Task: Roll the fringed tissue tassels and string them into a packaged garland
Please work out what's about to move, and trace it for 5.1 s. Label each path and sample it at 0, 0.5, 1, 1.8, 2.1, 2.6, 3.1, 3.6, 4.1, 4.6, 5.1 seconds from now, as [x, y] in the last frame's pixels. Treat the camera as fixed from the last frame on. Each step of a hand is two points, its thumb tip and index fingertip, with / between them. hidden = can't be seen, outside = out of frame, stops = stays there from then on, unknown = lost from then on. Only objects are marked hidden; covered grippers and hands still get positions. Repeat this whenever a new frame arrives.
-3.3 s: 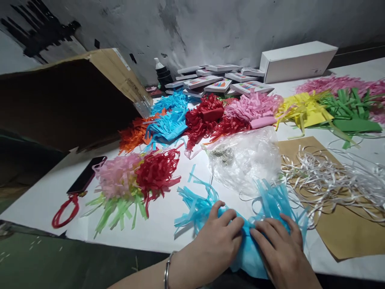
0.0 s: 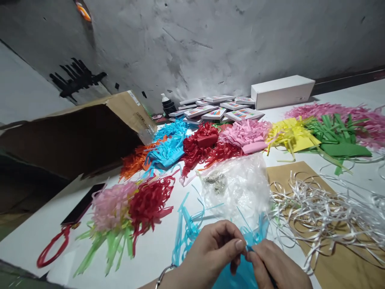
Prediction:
blue fringed tissue tassel: [238, 261] outside outside outside outside outside outside outside outside outside [227, 284]
left hand: [248, 243]/[242, 249] outside outside outside outside outside outside outside outside [221, 286]/outside [211, 287]/outside

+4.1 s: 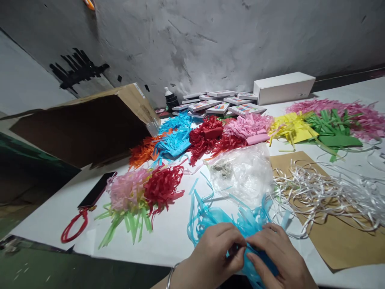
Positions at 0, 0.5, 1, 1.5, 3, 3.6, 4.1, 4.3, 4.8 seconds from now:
blue fringed tissue tassel: [245, 247] [242, 244] [238, 241] [220, 239] [228, 235] [233, 235] [229, 233] [224, 231] [228, 230]
blue fringed tissue sheet: hidden hidden hidden [185, 187] [177, 172] stops
left hand: [239, 246]/[245, 252] [234, 242]/[239, 250] [225, 244]/[230, 247] [155, 192]/[155, 192] [192, 205]/[188, 190] [219, 255]/[232, 248] [216, 253]/[228, 246] [216, 259]/[228, 254] [216, 254]/[227, 247]
right hand: [256, 250]/[249, 248] [255, 247]/[246, 244] [247, 248]/[242, 248] [236, 274]/[230, 243] [248, 261]/[235, 255] [259, 241]/[255, 233] [269, 252]/[257, 232] [238, 250]/[225, 241] [257, 246]/[243, 227]

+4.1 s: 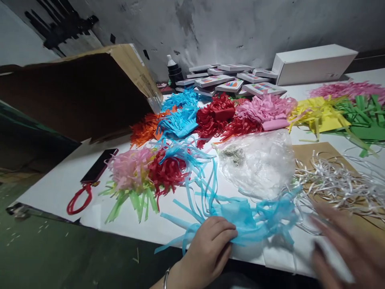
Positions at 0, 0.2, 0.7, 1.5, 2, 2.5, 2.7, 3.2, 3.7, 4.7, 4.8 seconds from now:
blue fringed tissue tassel: [242, 223] [238, 220] [241, 219] [241, 213] [245, 224] [242, 220] [246, 220] [241, 216] [240, 224] [235, 229] [238, 229]
left hand: [227, 242]/[241, 237] [228, 248]/[243, 245] [228, 242]/[241, 238] [237, 242]/[248, 242] [233, 242]/[245, 235] [226, 212]/[225, 218] [227, 210]/[225, 217] [224, 216]/[232, 203] [226, 224]/[229, 230] [226, 224]/[232, 232] [225, 224]/[231, 233]
right hand: [292, 250]/[279, 228] [254, 242]/[238, 231] [276, 241]/[263, 221] [272, 246]/[251, 232] [260, 246]/[250, 239] [256, 215]/[257, 224] [260, 215]/[259, 212] [255, 228]/[247, 232] [256, 228]/[251, 233] [251, 235]/[240, 234] [260, 237]/[246, 233]

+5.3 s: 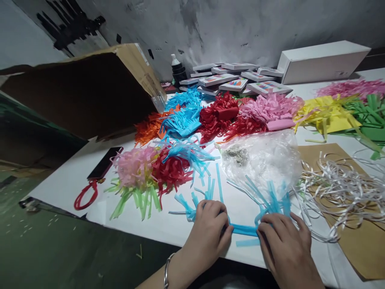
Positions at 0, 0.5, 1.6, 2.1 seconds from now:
blue fringed tissue tassel: [244, 230] [239, 228] [246, 227] [255, 249]
left hand: [229, 224]/[228, 230] [232, 225]/[236, 230] [242, 227]/[242, 231] [255, 275]/[247, 270]
right hand: [261, 229]/[255, 230] [247, 230]/[243, 234] [258, 236]/[249, 231] [254, 262]/[246, 262]

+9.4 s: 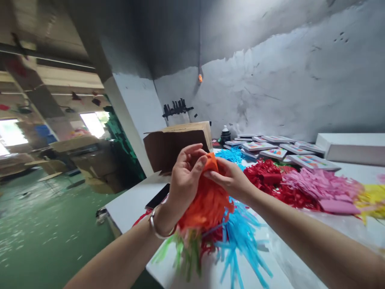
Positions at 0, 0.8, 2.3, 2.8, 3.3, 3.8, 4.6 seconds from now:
stack of orange fringed tissue: [203, 197] outside outside outside outside outside outside
left hand: [207, 158]/[203, 148] [267, 263]/[268, 258] outside outside outside outside outside
right hand: [203, 172]/[201, 165] [275, 223]/[277, 215] outside outside outside outside outside

